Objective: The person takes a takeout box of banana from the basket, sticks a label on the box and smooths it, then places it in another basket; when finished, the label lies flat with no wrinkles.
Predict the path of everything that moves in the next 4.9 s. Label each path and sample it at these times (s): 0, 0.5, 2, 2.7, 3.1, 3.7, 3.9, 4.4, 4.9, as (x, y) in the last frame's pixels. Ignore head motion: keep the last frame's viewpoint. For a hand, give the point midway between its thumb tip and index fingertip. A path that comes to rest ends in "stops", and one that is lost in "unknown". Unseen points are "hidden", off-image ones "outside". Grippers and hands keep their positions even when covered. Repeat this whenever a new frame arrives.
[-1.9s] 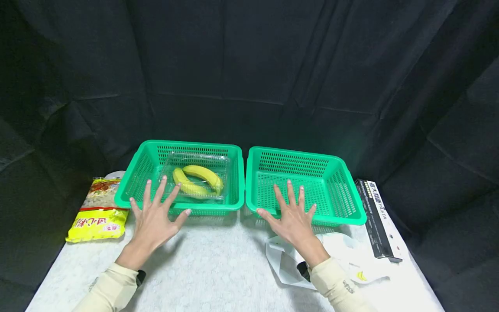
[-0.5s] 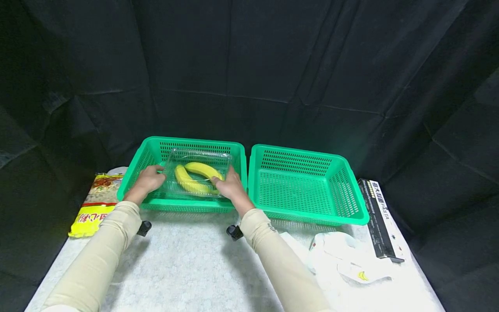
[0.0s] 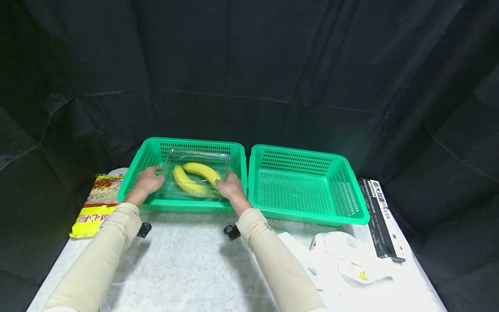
clear plastic box of bananas: (196, 174) (200, 159) (223, 250) (221, 242) stops
left hand: (175, 171) (178, 155) (197, 243) (196, 237) (188, 231) (300, 285) (299, 283) (297, 288) (297, 290)
right hand: (233, 173) (241, 160) (269, 248) (268, 238) (280, 236) (286, 238) (283, 238) (282, 242) (283, 244)

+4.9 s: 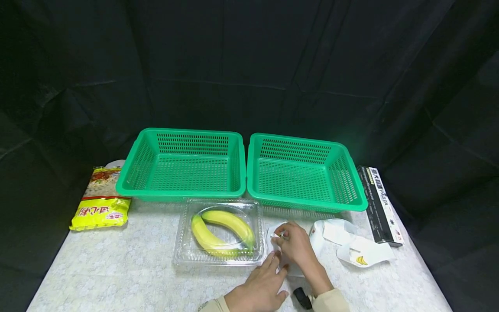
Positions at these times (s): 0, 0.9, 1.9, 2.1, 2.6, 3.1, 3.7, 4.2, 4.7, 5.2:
white banana label sticker: (276, 236) (275, 249) (256, 262) stops
left hand: (296, 276) (295, 273) (271, 250) (267, 249) (268, 251) (265, 254) (263, 256) (261, 256) (263, 264) (259, 270)
right hand: (282, 233) (278, 243) (261, 258) (260, 256) (267, 251) (268, 250) (270, 248) stops

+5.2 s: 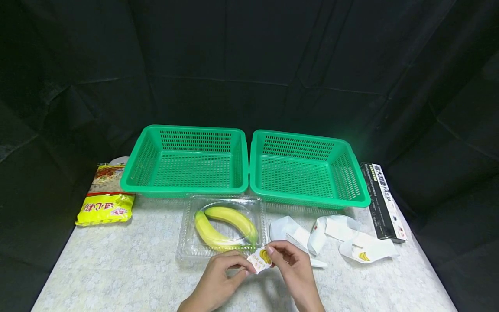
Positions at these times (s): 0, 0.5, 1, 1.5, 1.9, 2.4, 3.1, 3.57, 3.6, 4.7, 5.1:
white banana label sticker: (260, 259) (250, 245) (230, 218) (224, 215) (223, 215) (223, 216) (223, 218) (225, 217) stops
left hand: (262, 265) (256, 256) (240, 227) (235, 222) (235, 223) (236, 224) (237, 230) (236, 224) (236, 223) (235, 213) (235, 213)
right hand: (274, 242) (259, 225) (238, 205) (233, 203) (233, 203) (236, 206) (237, 205) (241, 204) (241, 204) (236, 234) (236, 236)

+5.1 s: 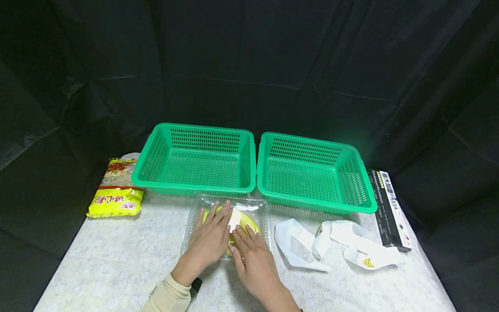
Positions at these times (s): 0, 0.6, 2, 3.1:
clear plastic box of bananas: (228, 227) (229, 228) (273, 195) (302, 173)
white banana label sticker: (234, 218) (232, 219) (276, 189) (306, 165)
left hand: (241, 213) (204, 214) (239, 192) (285, 163)
right hand: (242, 235) (274, 224) (326, 196) (342, 172)

